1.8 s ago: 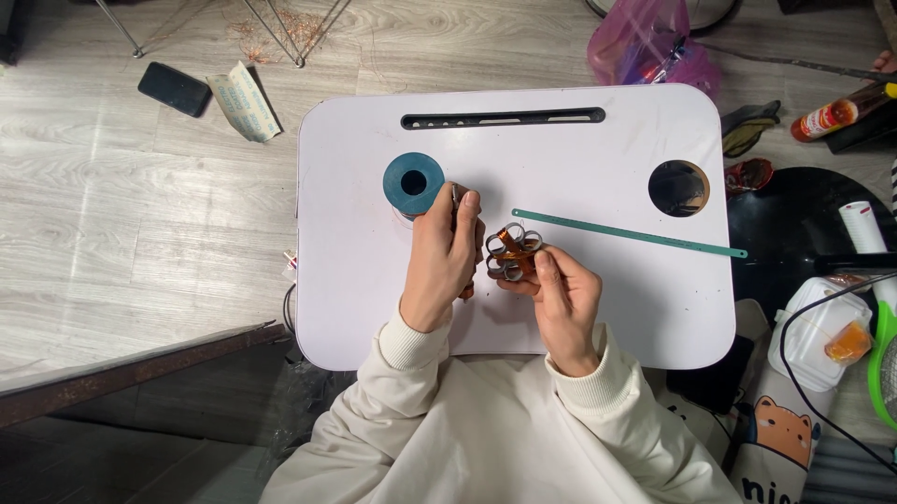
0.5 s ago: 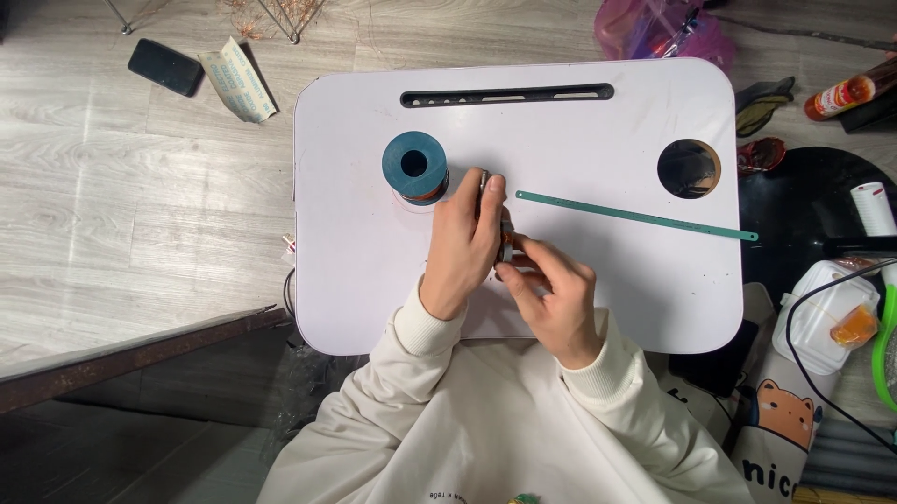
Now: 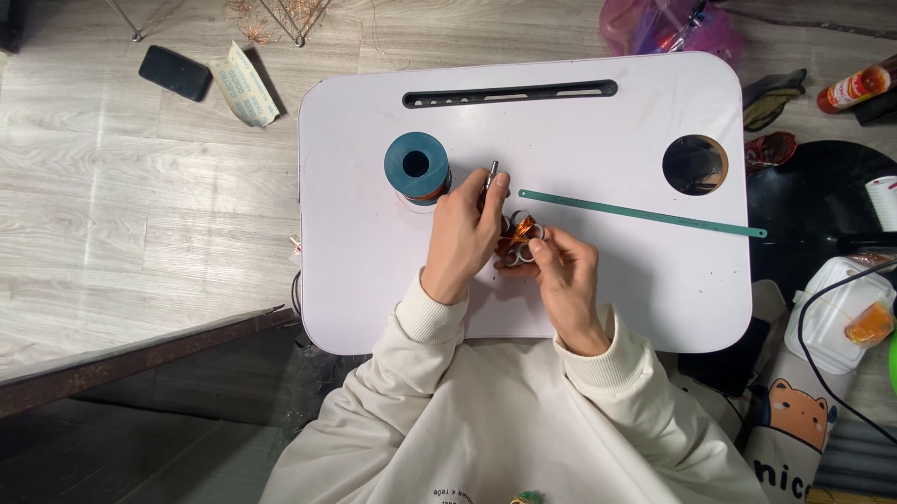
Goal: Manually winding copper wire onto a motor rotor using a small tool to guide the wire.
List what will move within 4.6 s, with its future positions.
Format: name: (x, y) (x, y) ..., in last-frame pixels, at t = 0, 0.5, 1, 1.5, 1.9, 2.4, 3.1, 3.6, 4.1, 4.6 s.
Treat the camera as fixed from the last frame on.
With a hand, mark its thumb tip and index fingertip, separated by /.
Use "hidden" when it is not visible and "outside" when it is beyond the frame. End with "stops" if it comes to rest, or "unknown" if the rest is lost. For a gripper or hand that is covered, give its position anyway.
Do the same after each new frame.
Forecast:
gray ring cluster wound with copper wire: (519, 239) (519, 245) (517, 250) (516, 260) (509, 251) (518, 235) (516, 245) (528, 254) (498, 258) (504, 243)
motor rotor with copper windings: (489, 213) (482, 220) (476, 225) (495, 229) (492, 238) (498, 226) (487, 227) (467, 229) (471, 234) (477, 228)
left hand: (503, 175)/(503, 202) (490, 172)/(496, 211) (482, 178)/(494, 219) (498, 187)/(509, 225) (489, 190)/(509, 215) (503, 188)/(512, 206) (490, 180)/(486, 197) (475, 175)/(486, 201) (471, 180)/(492, 200) (481, 179)/(489, 191)
right hand: (531, 233)/(513, 242) (544, 235)/(521, 242) (543, 241)/(516, 242) (540, 246)/(514, 248) (533, 242)/(520, 230) (516, 256)/(524, 225) (528, 238)/(507, 248) (550, 236)/(528, 254) (513, 246)/(515, 202) (494, 264)/(497, 236)

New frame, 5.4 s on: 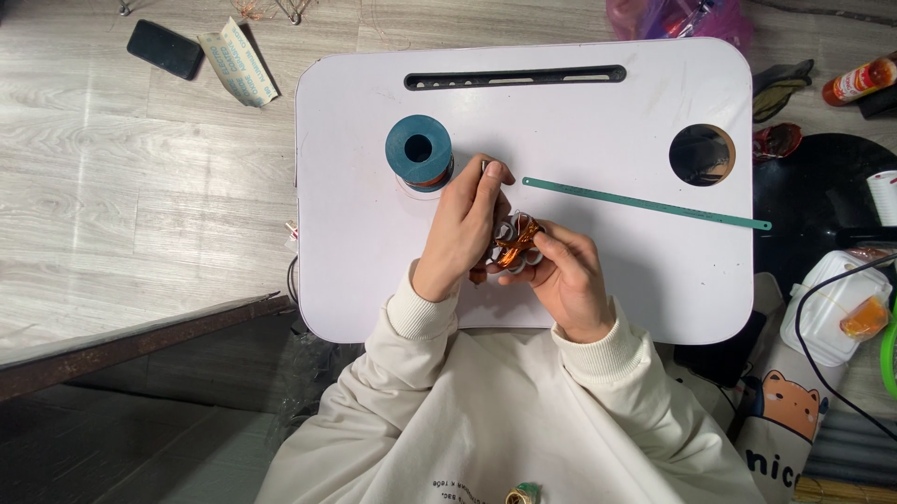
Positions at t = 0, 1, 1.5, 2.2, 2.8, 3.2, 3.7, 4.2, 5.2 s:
gray ring cluster wound with copper wire: (514, 244) (513, 221) (530, 234) (551, 244) (535, 244) (527, 246) (530, 243) (541, 249) (524, 274)
motor rotor with copper windings: (482, 224) (490, 220) (493, 231) (506, 223) (526, 186) stops
left hand: (493, 168)/(514, 186) (498, 161)/(511, 180) (486, 164)/(484, 194) (493, 186)/(484, 182) (526, 226)/(531, 206) (513, 233)/(518, 225) (521, 243)/(520, 219) (513, 261)/(507, 230) (490, 281)/(498, 278)
right hand: (541, 236)/(516, 221) (506, 246)/(513, 213) (548, 219)/(528, 227) (565, 220)/(539, 223) (556, 227)/(531, 217) (536, 240)/(518, 216) (544, 241)/(535, 236) (544, 252)/(542, 236) (517, 294)/(530, 254)

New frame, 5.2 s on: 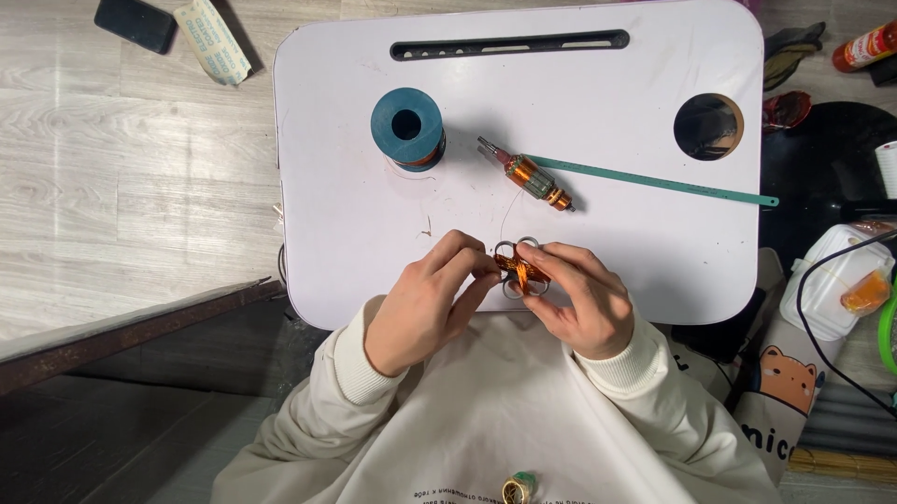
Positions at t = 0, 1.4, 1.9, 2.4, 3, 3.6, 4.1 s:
gray ring cluster wound with copper wire: (523, 267) (523, 272) (519, 254) (514, 248) stops
left hand: (487, 274)/(495, 271) (497, 296)/(504, 272) (496, 260)/(505, 244) (490, 249)/(498, 237) (486, 244)/(501, 242) (491, 245)/(503, 238) (491, 249)/(505, 244)
right hand: (515, 289)/(530, 246) (519, 291)/(536, 261) (525, 267)/(549, 238) (545, 250)/(549, 238) (546, 249)/(548, 229) (525, 243)/(503, 237) (520, 245)/(517, 245)

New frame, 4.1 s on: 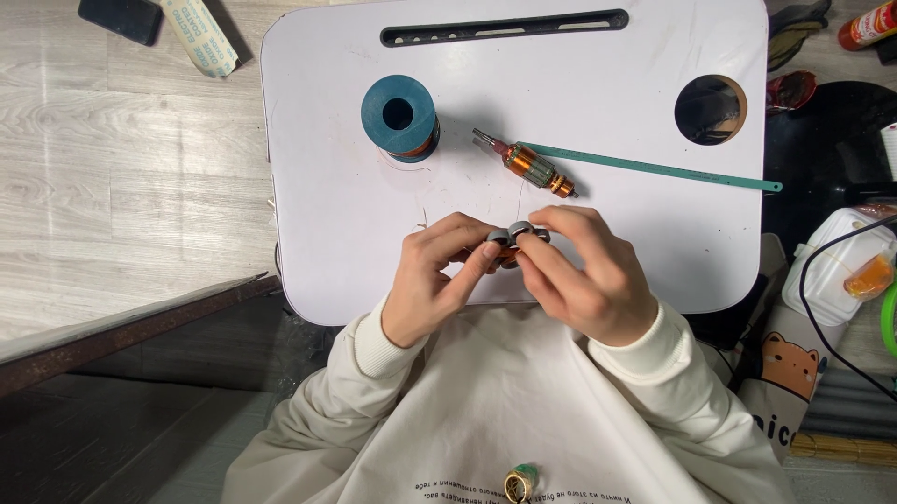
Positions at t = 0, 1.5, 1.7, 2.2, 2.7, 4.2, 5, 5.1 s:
gray ring cluster wound with copper wire: (516, 242) (503, 237) (505, 237) (509, 247) (508, 247) (513, 247) (516, 205) (513, 202)
left hand: (493, 241)/(507, 236) (484, 233)/(500, 226) (484, 235)/(500, 228) (486, 239)/(502, 239) (485, 239)/(501, 237) (486, 237)/(506, 237) (487, 206)/(502, 198) (486, 204)/(500, 191)
right hand: (523, 238)/(520, 238) (529, 238)/(530, 243) (531, 239)/(530, 245) (538, 247)/(537, 254) (535, 246)/(536, 247) (562, 243)/(557, 246) (521, 242)/(509, 241) (514, 239)/(505, 238)

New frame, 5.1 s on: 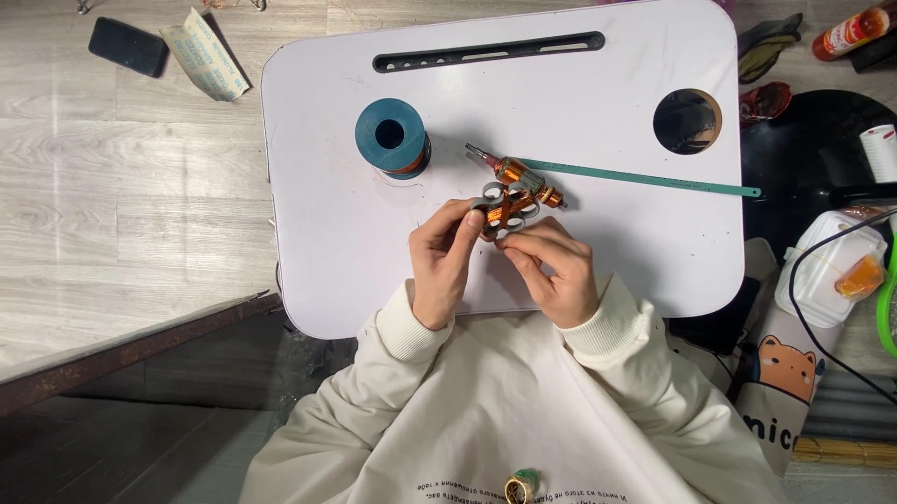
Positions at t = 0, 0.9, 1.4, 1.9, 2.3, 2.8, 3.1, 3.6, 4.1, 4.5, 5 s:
gray ring cluster wound with copper wire: (505, 209) (477, 247) (486, 222) (497, 215) (469, 266) (477, 221) (488, 224) (478, 261) (482, 213) (462, 193) (484, 238)
left hand: (479, 211)/(492, 199) (464, 250)/(466, 249) (480, 236)/(479, 226) (472, 221)/(478, 219) (458, 256)/(460, 260) (462, 233)/(460, 233) (465, 225)/(469, 225) (470, 262)/(462, 257) (457, 220)/(461, 220) (436, 207)/(443, 206) (455, 232)/(461, 229)
right hand: (507, 244)/(498, 243) (498, 225)/(498, 229) (517, 239)/(502, 240) (499, 251)/(488, 265) (495, 249)/(493, 252) (505, 252)/(486, 254) (498, 258)/(485, 259) (500, 246)/(503, 258) (507, 243)/(491, 250) (508, 230)/(491, 238) (491, 229)/(487, 239)

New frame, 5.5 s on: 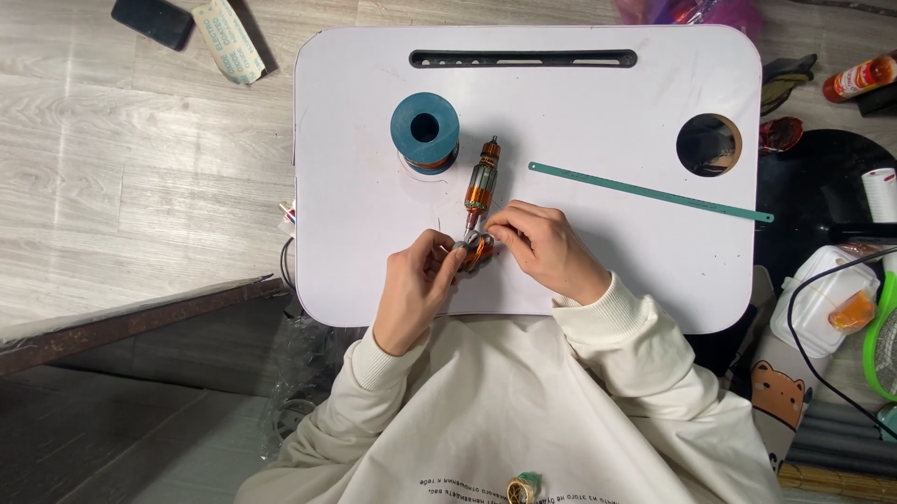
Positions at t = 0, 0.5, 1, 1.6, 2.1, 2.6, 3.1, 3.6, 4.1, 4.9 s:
gray ring cluster wound with copper wire: (474, 252) (453, 221) (448, 216) (469, 269) (455, 242) (434, 214) (451, 263) (434, 216) (436, 211) (439, 201)
left hand: (462, 249)/(457, 254) (442, 232)/(443, 232) (425, 224)/(430, 224) (452, 260)/(453, 268) (441, 239)/(441, 246) (411, 223)/(417, 223) (435, 256)/(435, 260) (418, 225)/(419, 223) (405, 213)/(415, 216) (425, 215)/(422, 212)
right hand: (497, 222)/(491, 233) (492, 243)/(479, 230) (471, 256)/(460, 254) (473, 238)/(476, 240) (481, 233)/(481, 238) (460, 264)/(444, 268) (466, 237)/(473, 246) (472, 246)/(454, 243) (462, 252)/(454, 259) (468, 240)/(454, 242)

